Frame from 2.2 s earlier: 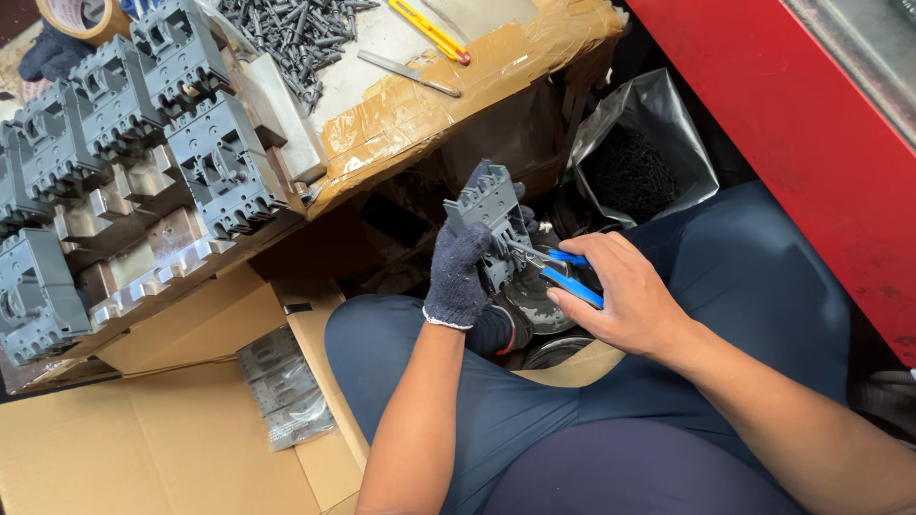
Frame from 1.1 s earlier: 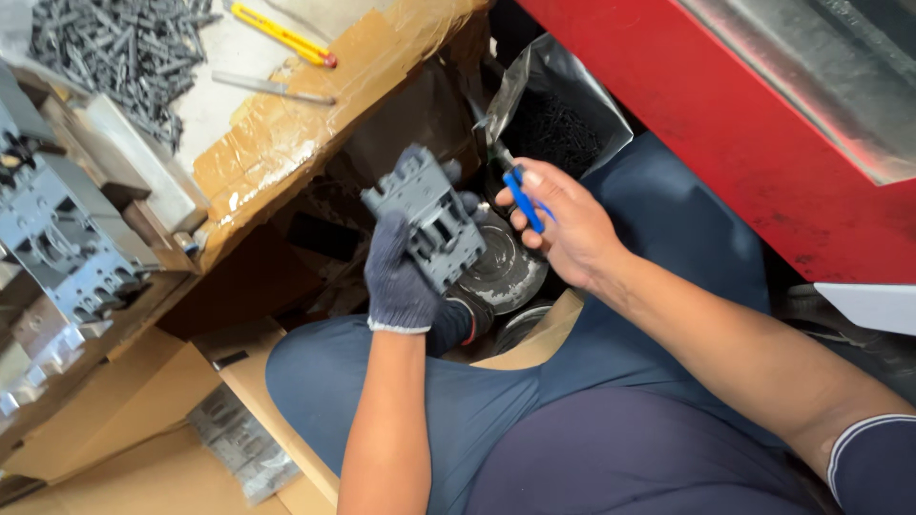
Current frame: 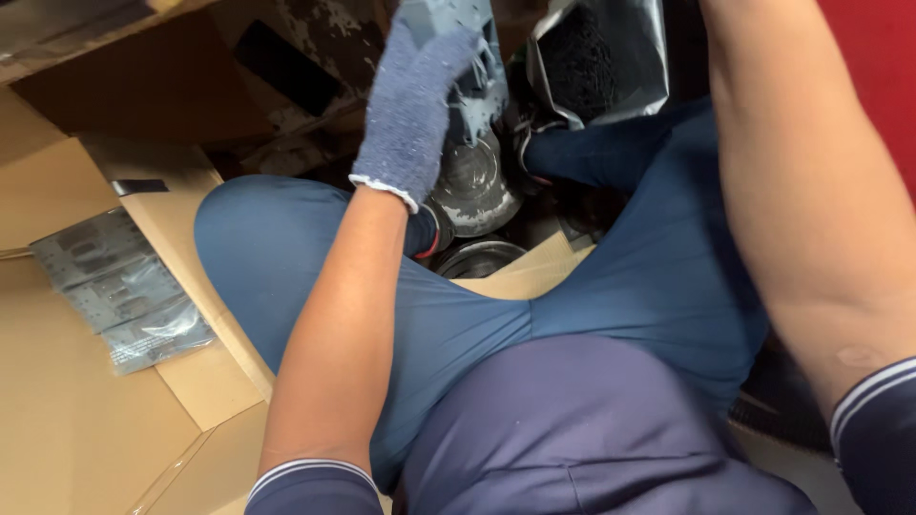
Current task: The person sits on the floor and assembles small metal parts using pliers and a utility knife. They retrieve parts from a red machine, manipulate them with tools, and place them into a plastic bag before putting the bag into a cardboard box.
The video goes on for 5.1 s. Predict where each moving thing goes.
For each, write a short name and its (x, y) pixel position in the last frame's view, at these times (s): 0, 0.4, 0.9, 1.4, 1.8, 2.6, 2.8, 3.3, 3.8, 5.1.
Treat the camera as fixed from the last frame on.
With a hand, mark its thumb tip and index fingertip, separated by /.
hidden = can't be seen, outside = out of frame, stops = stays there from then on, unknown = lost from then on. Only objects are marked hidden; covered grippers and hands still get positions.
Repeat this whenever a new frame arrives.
grey plastic breaker housing: (461, 57) (493, 41) (468, 60) outside outside outside outside (548, 35) outside outside
blue-handled cutting pliers: (569, 2) outside outside stops
left hand: (464, 56)/(463, 30) (506, 80)/(507, 11) (479, 92)/(462, 35) outside outside outside outside (577, 95)/outside outside outside

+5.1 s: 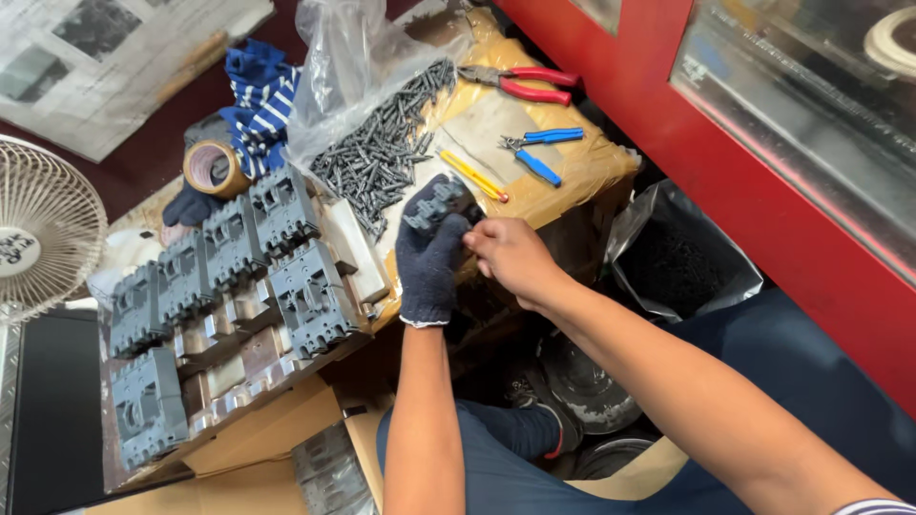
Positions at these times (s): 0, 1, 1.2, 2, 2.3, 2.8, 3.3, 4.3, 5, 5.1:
grey plastic breaker housing: (441, 209) (537, 329) (584, 364) (594, 338) (591, 335) (595, 345) (609, 380) (597, 382) (611, 392) (611, 394)
flat metal file: (471, 229) (565, 262) (544, 260) (486, 199) stops
yellow utility knife: (474, 176) (474, 176) (474, 176) (474, 123) (398, 205) (598, 272) (622, 353) (612, 367) (619, 388) (619, 392)
left hand: (462, 221)/(446, 187) (548, 347)/(529, 315) (592, 383)/(577, 355) (607, 359)/(594, 337) (602, 352)/(588, 330) (600, 336)/(599, 318) (613, 370)/(619, 347) (611, 387)/(609, 351) (630, 400)/(627, 365) (631, 401)/(630, 363)
right hand: (475, 245)/(477, 262) (580, 281)/(572, 276) (558, 273)/(551, 256) (484, 145)/(484, 130) (419, 207)/(415, 198) (582, 286)/(580, 278) (620, 355)/(615, 347) (618, 365)/(613, 356) (640, 390)/(632, 372) (639, 393)/(634, 373)

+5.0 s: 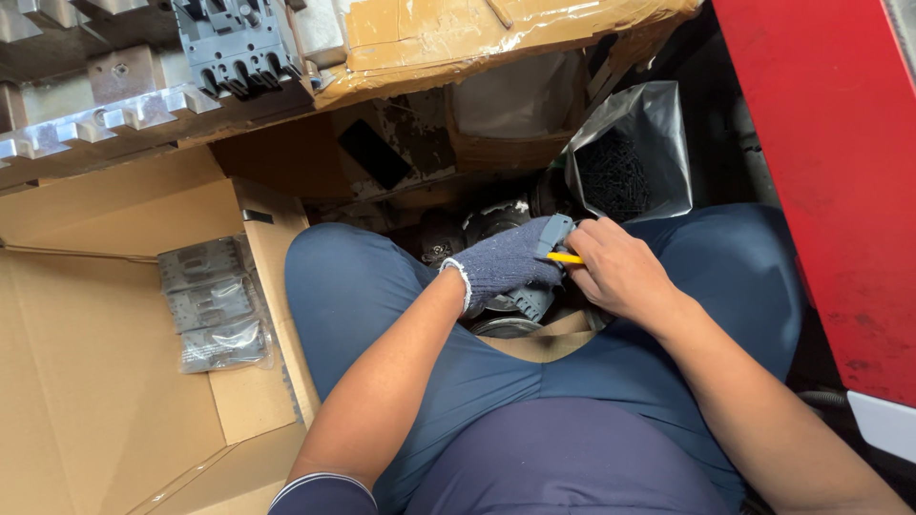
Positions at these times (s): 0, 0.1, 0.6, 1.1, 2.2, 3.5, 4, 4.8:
grey plastic breaker housing: (542, 266) (543, 268) (537, 271) (536, 278) (546, 255) (497, 209) (498, 210) (478, 191)
yellow utility knife: (565, 257) (564, 260) (556, 260) (555, 262) (621, 222) (523, 264) (519, 265) (524, 280)
left hand: (560, 277)/(566, 245) (561, 277)/(570, 243) (553, 276)/(558, 255) (549, 283)/(556, 264) (552, 253)/(564, 226) (463, 177)/(512, 173) (466, 179)/(515, 173) (454, 176)/(485, 143)
right hand: (574, 268)/(574, 249) (572, 271)/(576, 251) (564, 269)/(569, 254) (562, 270)/(569, 259) (586, 219)/(598, 218) (522, 272)/(531, 273) (520, 273)/(526, 276) (511, 286)/(516, 276)

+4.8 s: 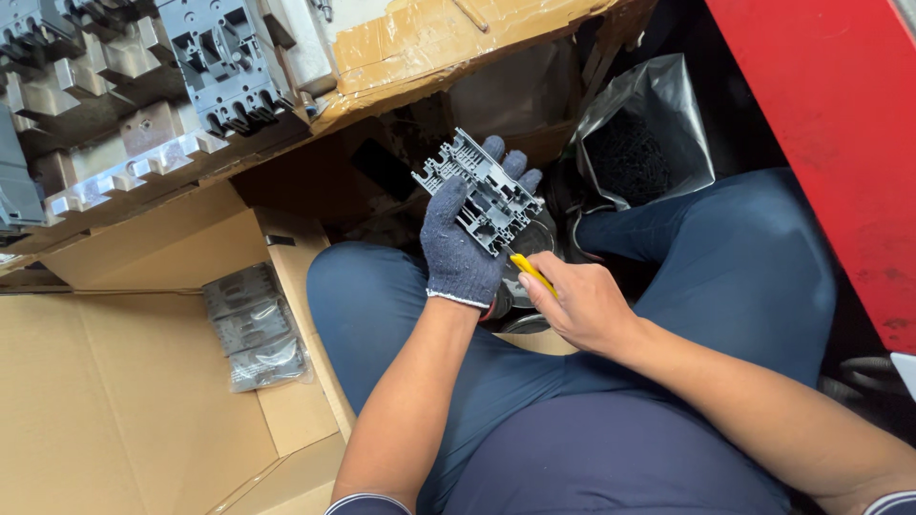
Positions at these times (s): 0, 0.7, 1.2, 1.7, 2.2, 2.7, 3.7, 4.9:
grey plastic breaker housing: (479, 192) (464, 197) (455, 200) (456, 205) (458, 203) (477, 205) (489, 211) (488, 218)
yellow utility knife: (532, 272) (503, 272) (527, 232) (520, 239) (544, 231) (558, 236) (559, 237) (513, 257)
left hand: (453, 180)/(482, 144) (442, 191)/(458, 145) (410, 182)/(450, 152) (411, 186)/(451, 158) (414, 187)/(459, 157) (439, 190)/(477, 158) (467, 227)/(478, 148) (460, 224)/(481, 154)
right hand: (523, 280)/(528, 270) (509, 288)/(521, 283) (534, 248)/(536, 222) (529, 250)/(530, 237) (528, 248)/(518, 239) (536, 242)/(540, 242) (546, 254)/(534, 230) (526, 277)/(547, 282)

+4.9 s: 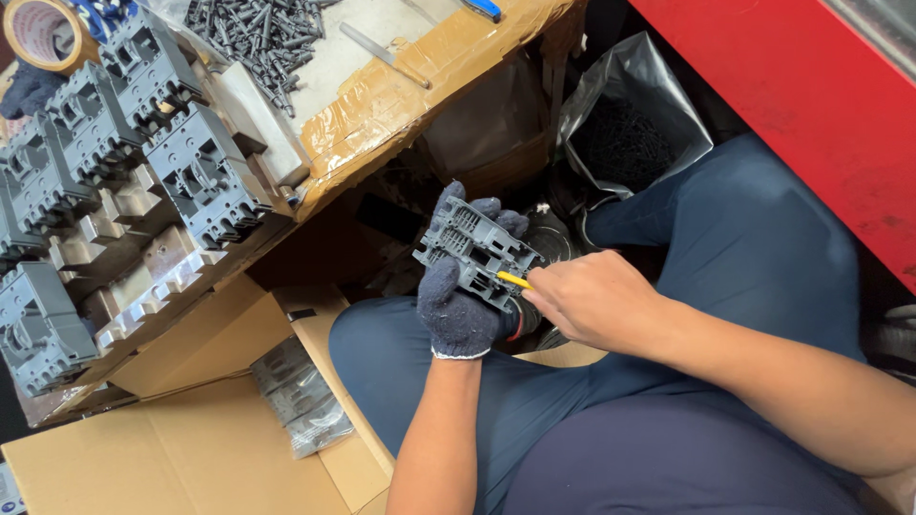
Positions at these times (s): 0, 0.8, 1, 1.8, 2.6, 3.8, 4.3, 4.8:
grey plastic breaker housing: (477, 253) (549, 287) (492, 254) (468, 245) (454, 247) (452, 247) (448, 249) (449, 258)
yellow utility knife: (515, 280) (600, 208) (574, 222) (516, 364) (531, 273) (524, 285) (524, 280) (557, 248)
left hand: (449, 267)/(458, 195) (525, 262)/(566, 240) (459, 246)/(503, 202) (431, 234)/(457, 195) (414, 242)/(437, 196) (413, 249)/(460, 207) (416, 252)/(450, 209) (406, 278)/(429, 189)
right hand: (531, 298)/(554, 296) (568, 251)/(568, 211) (575, 231)/(569, 238) (526, 359)/(532, 355) (542, 281)/(516, 260) (529, 293)/(514, 274) (531, 285)/(516, 272) (562, 263)/(536, 240)

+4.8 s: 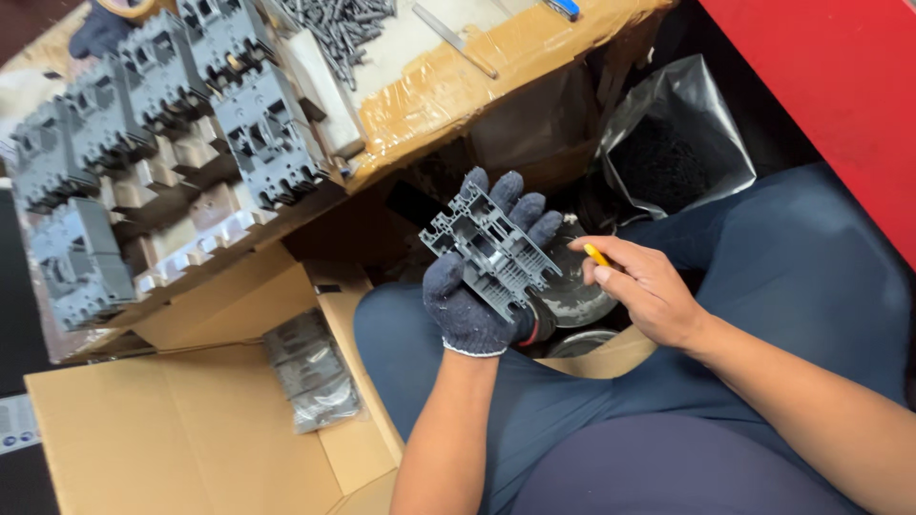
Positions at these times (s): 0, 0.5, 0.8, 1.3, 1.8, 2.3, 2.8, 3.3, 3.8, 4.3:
grey plastic breaker housing: (490, 250) (493, 256) (496, 250) (333, 267) (570, 266) (461, 255) (94, 191) (142, 208) (138, 221) (138, 221)
yellow utility knife: (595, 256) (597, 249) (599, 242) (584, 253) (636, 264) (647, 236) (613, 249) (611, 255) (591, 250) (604, 255)
left hand: (450, 264)/(480, 179) (446, 268)/(485, 185) (455, 269)/(484, 179) (277, 265)/(301, 191) (525, 252)/(528, 236) (484, 271)/(434, 216) (125, 175)/(4, 139) (169, 184)/(109, 156) (124, 196)/(39, 149) (277, 110)/(193, 103)
right hand: (598, 272)/(574, 246) (602, 261)/(577, 240) (608, 257)/(590, 237) (591, 272)/(574, 248) (602, 289)/(602, 260) (622, 254)/(612, 229) (596, 273)/(594, 231) (597, 278)/(591, 236) (594, 267)/(581, 236) (602, 264)/(592, 235)

